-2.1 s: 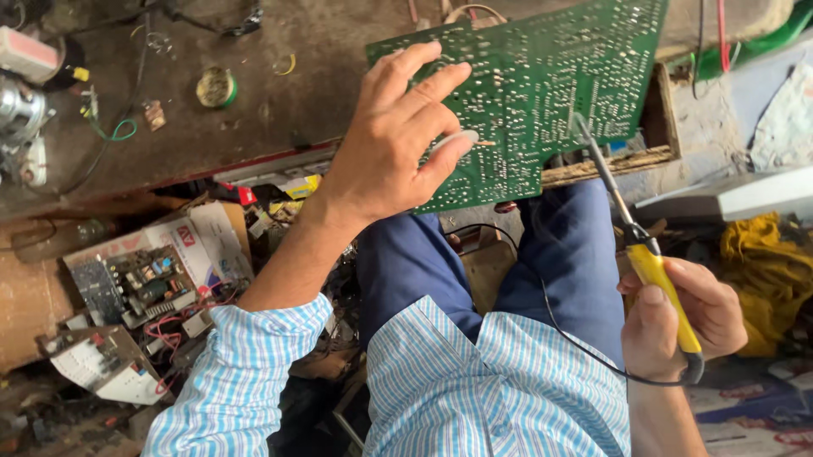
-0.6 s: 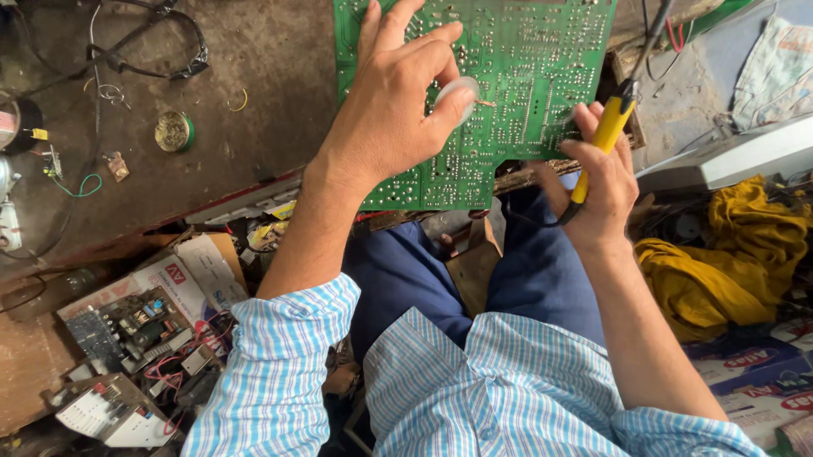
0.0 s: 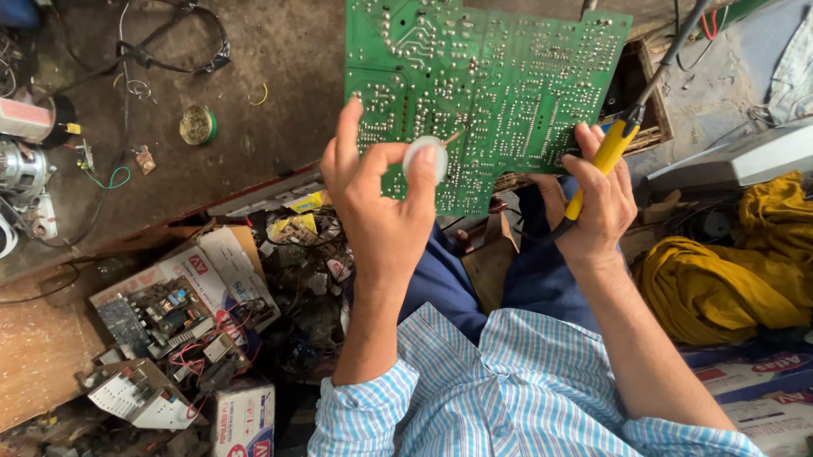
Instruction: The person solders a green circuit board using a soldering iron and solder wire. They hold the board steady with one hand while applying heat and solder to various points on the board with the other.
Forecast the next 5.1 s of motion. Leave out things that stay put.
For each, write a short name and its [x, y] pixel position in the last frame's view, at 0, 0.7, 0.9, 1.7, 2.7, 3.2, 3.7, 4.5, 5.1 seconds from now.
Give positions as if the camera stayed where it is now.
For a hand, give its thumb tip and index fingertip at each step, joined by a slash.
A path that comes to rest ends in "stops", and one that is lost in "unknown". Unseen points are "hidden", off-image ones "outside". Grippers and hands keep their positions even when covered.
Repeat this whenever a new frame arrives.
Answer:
yellow soldering iron: [622, 133] [609, 223] [577, 240] [549, 231] [549, 228] [561, 219] [568, 215] [562, 212] [583, 216]
small white spool of solder wick: [426, 160] [441, 157] [439, 154] [444, 153] [448, 154] stops
left hand: [424, 155]/[410, 157] [444, 151]/[427, 162] [443, 147]/[427, 157] [450, 146]/[433, 159] [454, 149]/[437, 162] [455, 148]/[439, 160] [461, 145]/[444, 154] [459, 147]/[441, 155] [458, 149]/[442, 166]
right hand: [536, 166]/[571, 156] [656, 309]/[649, 228] [580, 271]/[601, 249] [550, 251]/[569, 231] [555, 250]/[572, 229] [576, 242]/[582, 221] [586, 238]/[591, 214] [572, 231]/[589, 212] [592, 234]/[611, 217]

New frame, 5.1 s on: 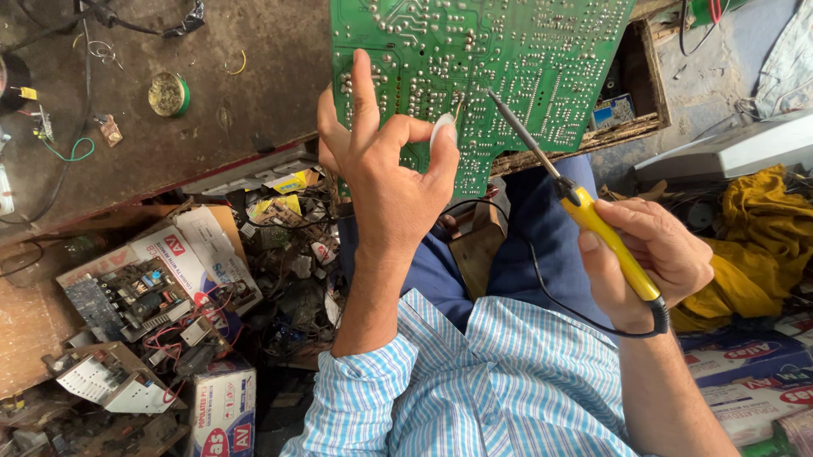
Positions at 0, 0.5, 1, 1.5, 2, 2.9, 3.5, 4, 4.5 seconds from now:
yellow soldering iron: [577, 203] [556, 200] [567, 195] [568, 190] [590, 204] [565, 198] [557, 194] [563, 196] [630, 222]
small white spool of solder wick: [443, 135] [446, 136] [449, 139] [450, 138] [444, 137] [448, 134] [453, 133] [454, 136] [399, 181]
left hand: [450, 129]/[433, 147] [452, 132]/[434, 149] [456, 133]/[438, 149] [457, 132]/[437, 149] [449, 130]/[430, 151] [455, 126]/[437, 148] [458, 127]/[441, 145] [459, 132]/[442, 150] [389, 179]/[376, 175]
right hand: [585, 222]/[604, 205] [571, 221]/[588, 201] [588, 214]/[591, 198] [589, 210]/[592, 191] [610, 228]/[616, 212] [582, 217]/[591, 199] [578, 217]/[579, 192] [584, 218]/[589, 198] [662, 248]/[659, 224]

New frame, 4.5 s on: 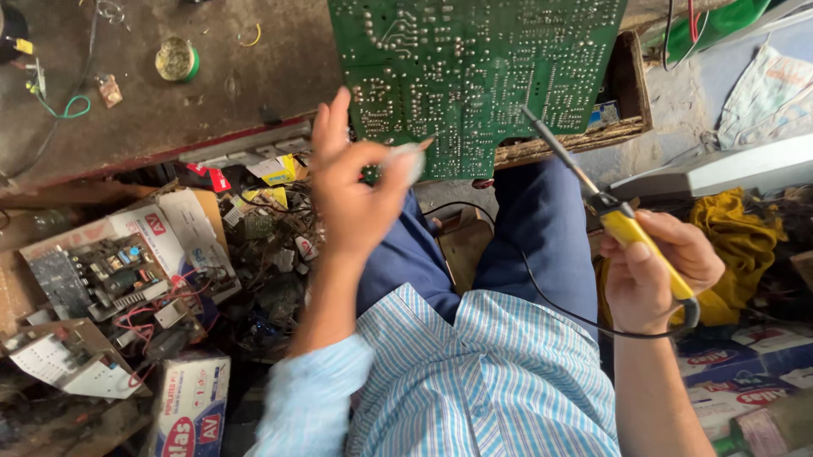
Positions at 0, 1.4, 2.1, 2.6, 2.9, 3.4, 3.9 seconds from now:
green circuit board: [473, 57] [486, 62] [486, 62] [486, 62] [490, 61] [494, 56] [496, 58]
yellow soldering iron: [615, 218] [693, 217] [634, 224] [596, 212] [570, 212] [558, 199] [556, 193]
small white spool of solder wick: [403, 165] [184, 76] [428, 159] [450, 149] [451, 141] [456, 136] [456, 135]
left hand: [393, 162]/[381, 158] [150, 53]/[152, 59] [447, 173]/[418, 133] [481, 163]/[433, 129] [483, 156]/[434, 128] [489, 148]/[437, 120] [491, 149]/[441, 120]
right hand: [643, 243]/[640, 222] [723, 254]/[713, 236] [661, 252]/[671, 229] [600, 249]/[620, 221] [570, 237]/[595, 214] [561, 221]/[585, 201] [561, 215]/[582, 196]

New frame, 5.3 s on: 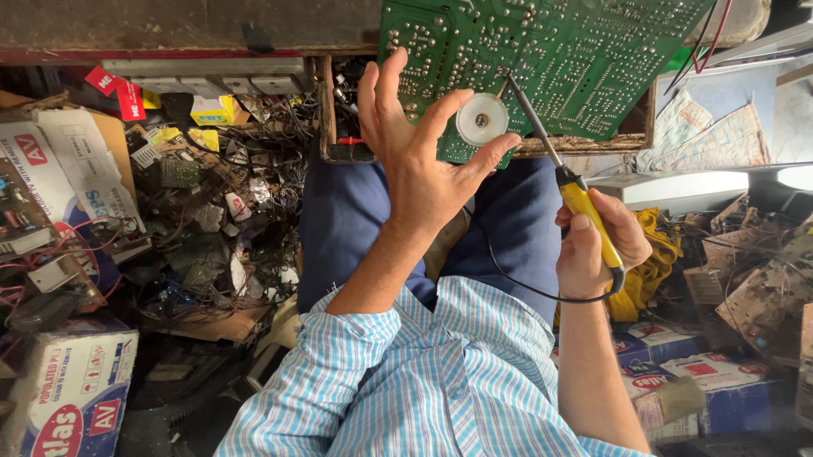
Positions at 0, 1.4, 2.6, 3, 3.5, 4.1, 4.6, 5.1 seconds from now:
green circuit board: [528, 46] [523, 51] [513, 54] [505, 55] stops
yellow soldering iron: [572, 190] [626, 234] [577, 209] [564, 208] [558, 202] [557, 200] [544, 196] [547, 200]
left hand: [514, 142]/[469, 101] [203, 371]/[217, 302] [511, 146]/[478, 114] [506, 143]/[470, 110] [510, 144]/[472, 112] [516, 146]/[481, 110] [522, 147]/[490, 109] [518, 147]/[491, 110]
right hand: [584, 217]/[593, 195] [643, 267]/[651, 239] [580, 234]/[601, 219] [566, 228]/[585, 214] [564, 218]/[579, 209] [564, 223]/[575, 205] [560, 218]/[559, 195] [558, 226]/[564, 201]

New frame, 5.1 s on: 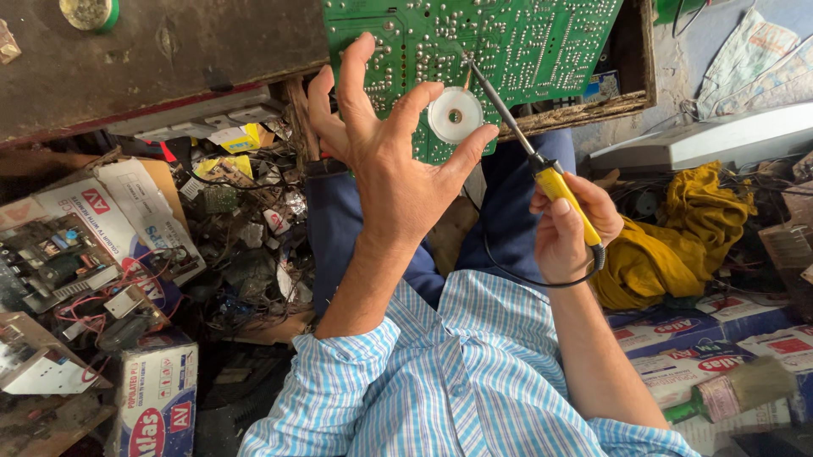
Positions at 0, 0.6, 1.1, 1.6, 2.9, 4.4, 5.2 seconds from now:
yellow soldering iron: [549, 178] [547, 175] [548, 179] [549, 178] [564, 185] [562, 172] [563, 164]
right hand: [563, 205]/[569, 177] [561, 202]/[571, 177] [560, 202]/[570, 180] [562, 203]/[570, 180] [578, 210]/[588, 186] [578, 197]/[585, 170] [582, 194]/[586, 164]

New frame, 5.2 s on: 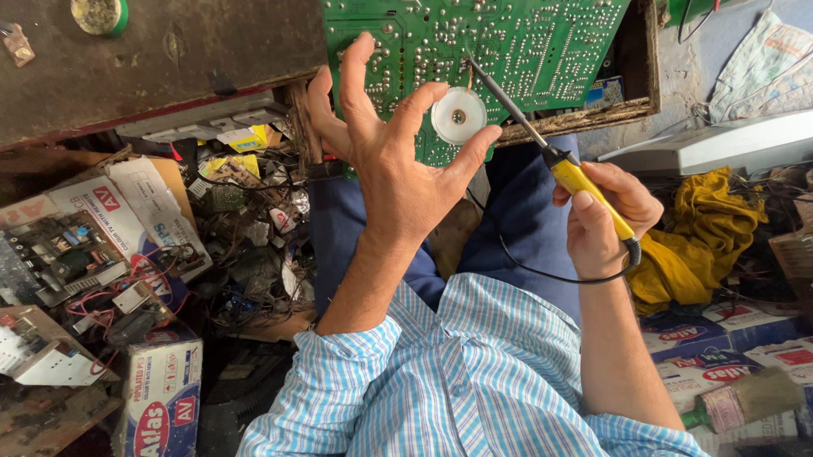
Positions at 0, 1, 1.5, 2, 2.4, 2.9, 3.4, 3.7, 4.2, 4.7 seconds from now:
yellow soldering iron: [564, 169] [562, 168] [562, 166] [668, 207] [691, 241] [560, 408] [679, 239] [615, 207] [552, 199] [542, 189]
small white spool of solder wick: [459, 116] [457, 117] [457, 117] [308, 214] [195, 259] [330, 173] [422, 126] [450, 125] [453, 121] [455, 117]
left hand: [490, 133]/[446, 97] [489, 133]/[445, 97] [487, 137]/[443, 99] [349, 236]/[320, 173] [192, 272]/[195, 255] [322, 189]/[327, 155] [448, 150]/[411, 105] [478, 150]/[438, 110] [482, 141]/[445, 106] [485, 136]/[447, 106]
right hand: [583, 199]/[587, 169] [583, 195]/[586, 167] [582, 195]/[587, 168] [692, 240]/[696, 216] [695, 295]/[711, 264] [693, 385]/[685, 345] [695, 297]/[699, 265] [619, 234]/[642, 211] [563, 218]/[577, 202] [551, 212]/[566, 195]

